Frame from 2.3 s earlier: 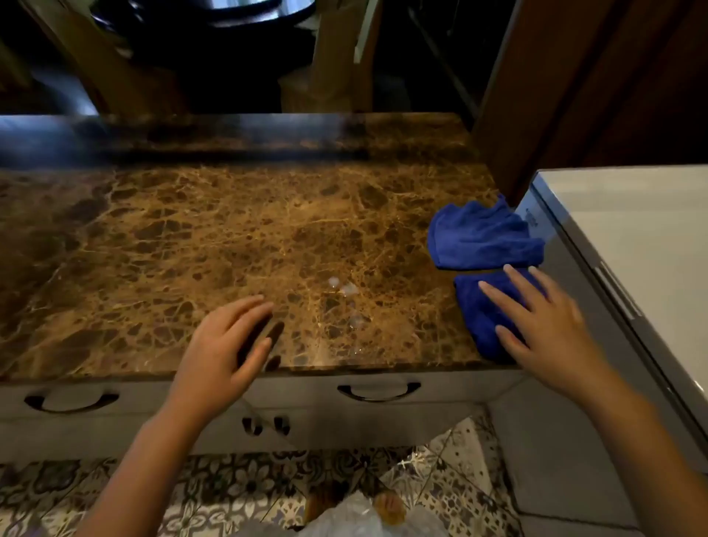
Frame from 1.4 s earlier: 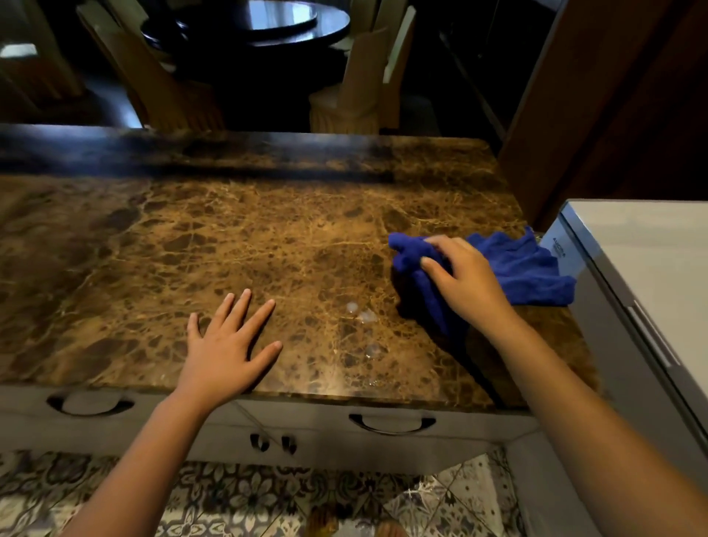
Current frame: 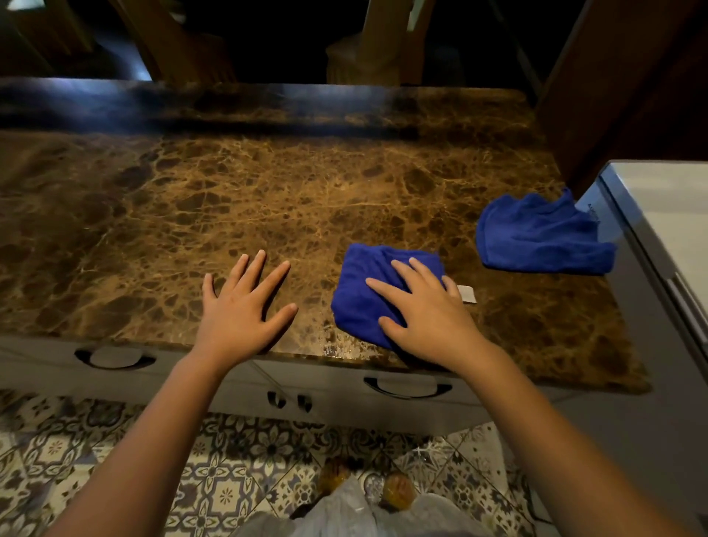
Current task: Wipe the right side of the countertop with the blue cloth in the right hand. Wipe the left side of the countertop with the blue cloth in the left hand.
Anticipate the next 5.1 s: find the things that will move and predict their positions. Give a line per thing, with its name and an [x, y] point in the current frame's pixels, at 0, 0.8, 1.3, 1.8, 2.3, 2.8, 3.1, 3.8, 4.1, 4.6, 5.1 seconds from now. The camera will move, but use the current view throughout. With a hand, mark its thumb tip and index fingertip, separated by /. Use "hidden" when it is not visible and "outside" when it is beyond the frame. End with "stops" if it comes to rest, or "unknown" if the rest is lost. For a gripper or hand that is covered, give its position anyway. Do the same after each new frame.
folded dark blue cloth: [385, 295] [479, 325] [556, 329] [556, 327] [583, 333] [588, 332] [588, 333] [608, 334] [605, 336] [598, 333] [597, 328]
wrinkled blue cloth with loop: [541, 236] [541, 236] [541, 236] [541, 236] [541, 236] [540, 233] [536, 234] [442, 208] [289, 218] [289, 217] [307, 204]
left hand: [294, 301]/[286, 258] [302, 282]/[294, 249] [327, 291]/[317, 261] [328, 290]/[317, 260] [365, 268]/[351, 228] [572, 253]/[576, 220] [560, 253]/[569, 228] [440, 216]/[443, 195] [284, 228]/[282, 208] [317, 228]/[318, 201] [336, 212]/[340, 185]
right hand: [377, 313]/[369, 272] [490, 328]/[479, 295] [568, 351]/[555, 316] [551, 332]/[546, 282] [535, 345]/[540, 293] [539, 341]/[542, 291] [537, 342]/[540, 293] [500, 321]/[499, 275] [479, 308]/[474, 267] stops

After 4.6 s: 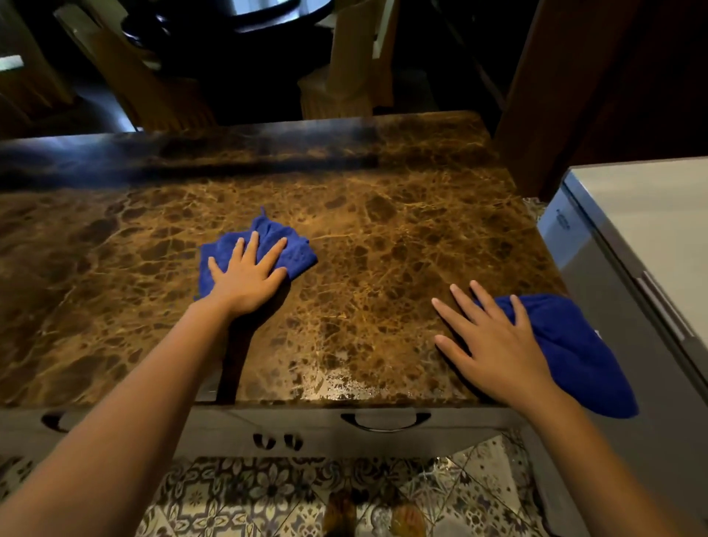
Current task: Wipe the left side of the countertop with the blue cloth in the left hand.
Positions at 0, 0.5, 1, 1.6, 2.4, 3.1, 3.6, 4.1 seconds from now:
folded dark blue cloth: [559, 350] [556, 345] [556, 349] [552, 353] [545, 347] stops
wrinkled blue cloth with loop: [254, 257] [272, 241] [320, 348] [239, 348] [354, 263] [328, 377] [302, 249] [410, 290]
left hand: [282, 265]/[283, 238] [301, 247]/[303, 220] [340, 376]/[359, 335] [257, 351]/[266, 312] [381, 278]/[386, 241] [336, 409]/[359, 371] [327, 250]/[324, 223] [436, 313]/[445, 273]
right hand: [437, 334]/[433, 296] [437, 335]/[435, 295] [432, 337]/[435, 295] [437, 337]/[434, 295] [490, 328]/[488, 292] [493, 330]/[489, 291] stops

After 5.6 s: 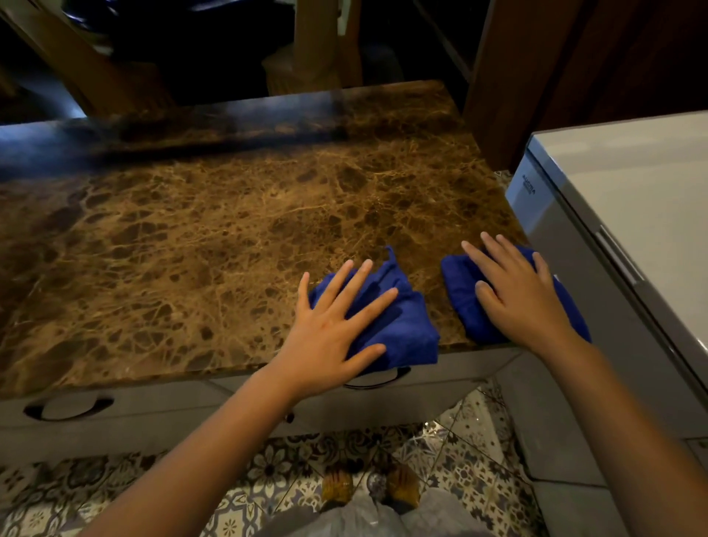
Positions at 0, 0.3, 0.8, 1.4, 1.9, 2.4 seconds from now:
wrinkled blue cloth with loop: [376, 316] [386, 310] [402, 257] [484, 214] stops
left hand: [383, 341]/[391, 290] [384, 334]/[399, 296] [392, 259]/[398, 239] [468, 210]/[475, 196] [490, 230]/[501, 202] [395, 233]/[389, 209]
right hand: [477, 277]/[466, 242] [483, 290]/[470, 255] stops

